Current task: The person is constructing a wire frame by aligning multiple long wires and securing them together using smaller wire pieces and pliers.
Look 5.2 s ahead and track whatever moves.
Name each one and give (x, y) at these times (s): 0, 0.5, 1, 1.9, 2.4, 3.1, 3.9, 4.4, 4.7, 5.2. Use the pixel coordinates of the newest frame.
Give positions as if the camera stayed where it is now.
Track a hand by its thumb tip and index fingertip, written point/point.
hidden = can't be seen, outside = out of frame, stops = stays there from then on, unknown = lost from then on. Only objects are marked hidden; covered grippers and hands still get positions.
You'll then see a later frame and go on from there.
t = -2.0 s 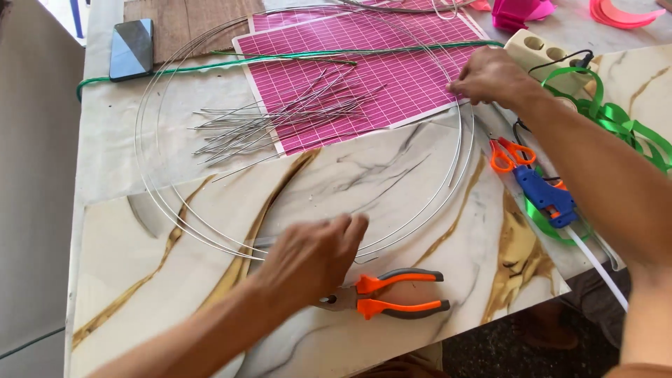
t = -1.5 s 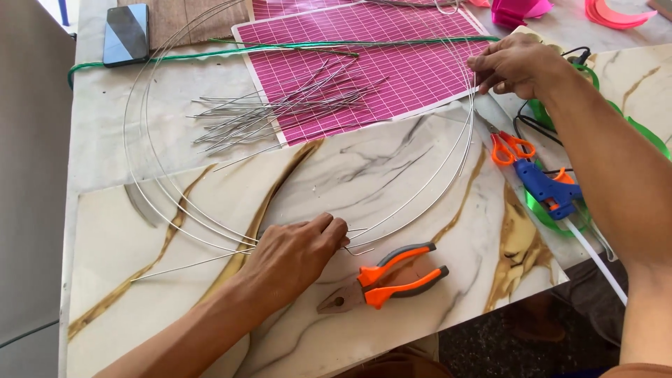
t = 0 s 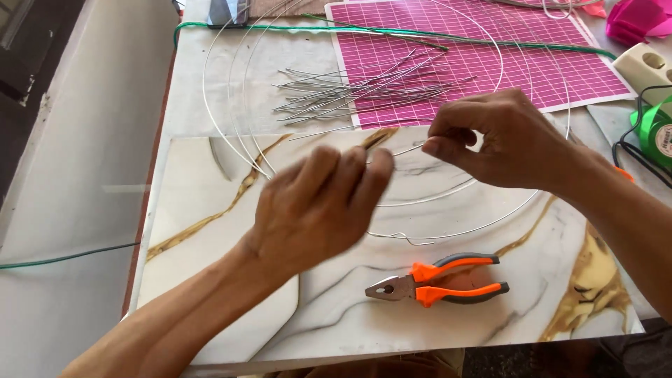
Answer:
large coil of silver wire: (384, 113) (380, 110) (388, 110) (412, 99) (411, 102) (401, 110) stops
long straight silver wire: (312, 201) (286, 184) (271, 196) (175, 233) (172, 213) (297, 167) (378, 149) (376, 162) (385, 160) (389, 163)
left hand: (384, 155)/(381, 158) (369, 163)/(343, 180) (360, 166)/(338, 180) (251, 199)/(252, 217) (262, 178)/(256, 198) (397, 141)/(395, 164) (345, 138)/(339, 151) (357, 153)/(378, 159) (357, 150)/(366, 157) (354, 155)/(363, 162)
right hand: (424, 147)/(439, 147) (381, 168)/(428, 170) (418, 129)/(449, 124) (490, 126)/(499, 122) (505, 143)/(486, 131) (466, 158)/(426, 153) (468, 151)/(467, 144) (453, 165)/(448, 158) (472, 162)/(468, 153) (492, 161)/(487, 151)

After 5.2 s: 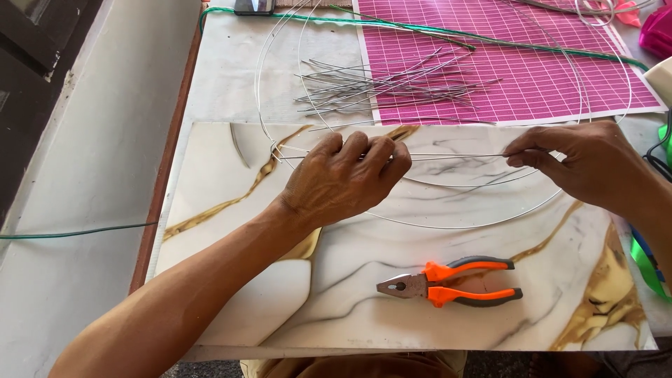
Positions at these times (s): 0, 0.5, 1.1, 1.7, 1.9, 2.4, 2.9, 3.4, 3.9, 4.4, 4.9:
orange-handled pliers: (443, 283) (443, 283) (443, 283) (443, 283) (443, 283) (442, 284) (509, 260) (476, 236) (484, 243) (466, 229) (457, 219)
large coil of silver wire: (428, 109) (426, 111) (431, 111) (431, 113) (428, 112) (425, 120) (425, 117) (428, 118) (428, 117) (433, 118) (438, 120)
long straight silver wire: (410, 158) (407, 161) (370, 161) (337, 176) (292, 186) (289, 185) (284, 182) (267, 178) (271, 180) (276, 187) (282, 191)
left hand: (378, 146)/(387, 153) (369, 151)/(390, 165) (391, 159)/(399, 156) (402, 170)/(396, 175) (377, 175)/(404, 173) (354, 175)/(384, 188) (364, 165)/(382, 187) (381, 155)/(380, 180) (388, 157)/(382, 180) (405, 166)/(387, 182) (409, 174)/(400, 189)
right hand: (514, 163)/(509, 153) (500, 170)/(486, 158) (419, 160)/(410, 164) (442, 165)/(434, 163) (425, 174)/(412, 163) (454, 311)/(461, 251) (494, 298)/(461, 278) (458, 278)/(432, 248) (472, 297)/(436, 247) (454, 271)/(432, 237) (443, 262)/(425, 234)

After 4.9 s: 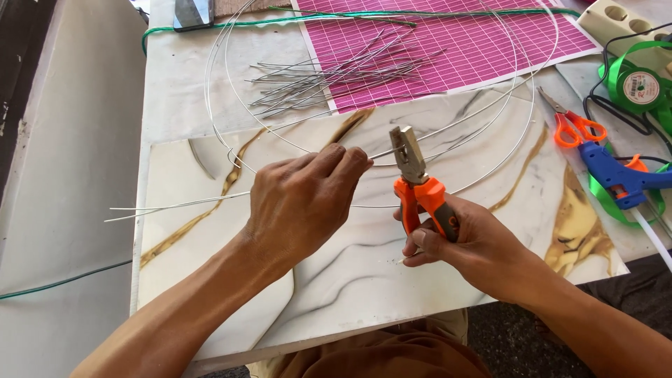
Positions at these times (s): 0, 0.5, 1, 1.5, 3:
long straight silver wire: (239, 195) (248, 203) (249, 205) (229, 196) (270, 208)
left hand: (360, 156)/(355, 172) (367, 165)/(349, 182) (368, 168)/(352, 185) (360, 170)/(344, 183) (377, 179)/(377, 176)
right hand: (413, 234)/(394, 211) (414, 222)/(395, 194) (409, 217)/(388, 189) (413, 223)/(387, 197) (403, 218)/(418, 222)

